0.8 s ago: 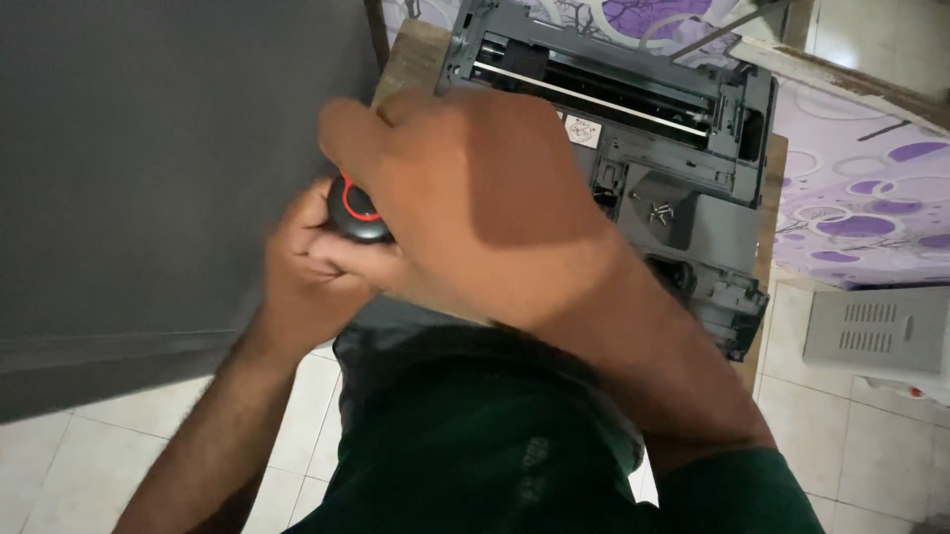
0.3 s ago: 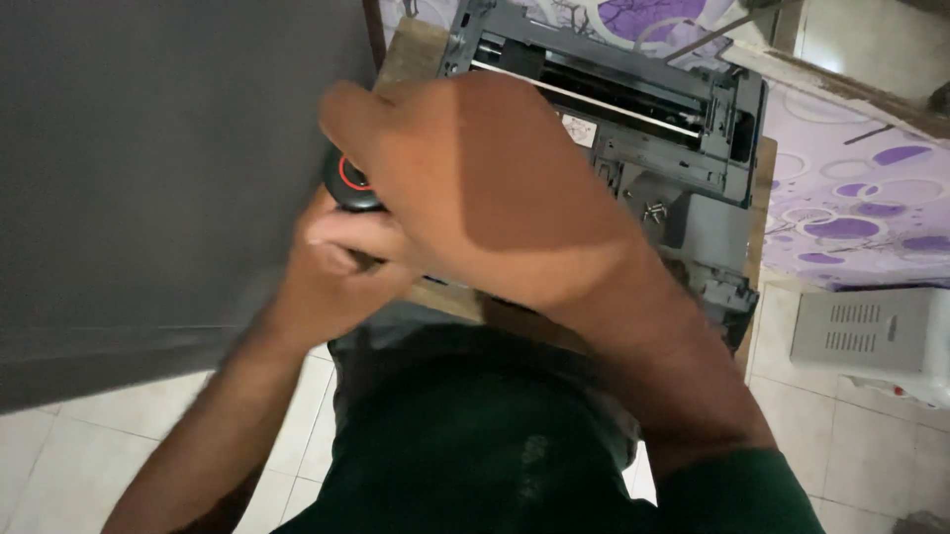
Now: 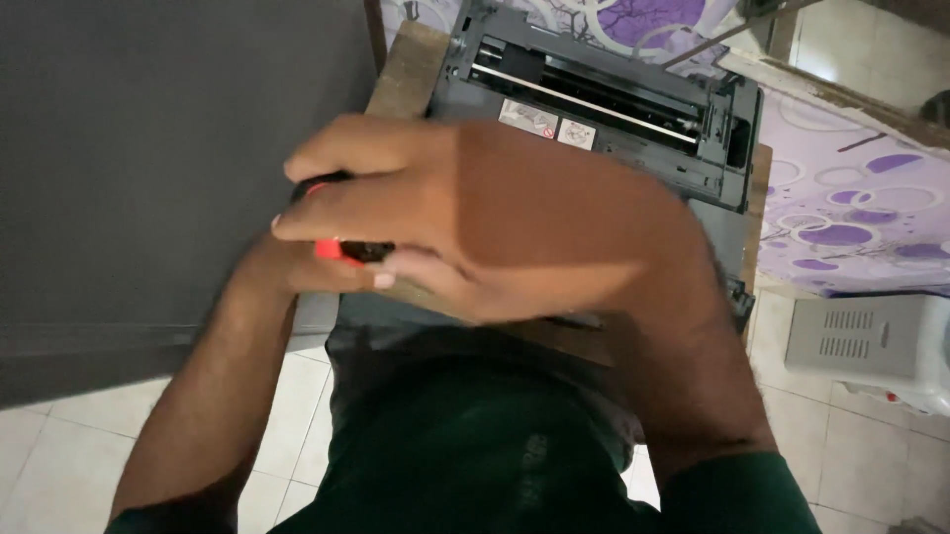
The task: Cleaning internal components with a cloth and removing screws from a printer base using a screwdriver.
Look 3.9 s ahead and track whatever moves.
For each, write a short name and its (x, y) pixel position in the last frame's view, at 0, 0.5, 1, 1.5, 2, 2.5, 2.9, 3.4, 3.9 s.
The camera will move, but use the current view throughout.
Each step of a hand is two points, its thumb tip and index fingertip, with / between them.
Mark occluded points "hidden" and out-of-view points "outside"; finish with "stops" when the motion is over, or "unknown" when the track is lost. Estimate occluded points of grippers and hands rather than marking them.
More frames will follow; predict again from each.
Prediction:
black and red screwdriver: (341, 237) (342, 232) (362, 209) (328, 248) (345, 210) (353, 207) (364, 203) (361, 207) (366, 188)
left hand: (401, 263)/(411, 230) (381, 225)/(358, 218) (398, 260)/(377, 230) (404, 247)/(387, 198) (392, 238)/(359, 246) (415, 238)/(385, 243) (434, 213)/(405, 213) (415, 233)/(386, 228) (406, 247)/(392, 241)
right hand: (372, 232)/(297, 243) (299, 257)/(348, 184) (342, 255)/(369, 190) (333, 253)/(255, 220) (312, 213)/(349, 180) (341, 225)/(336, 203) (348, 239)/(343, 185) (333, 237)/(339, 216) (323, 237)/(337, 166)

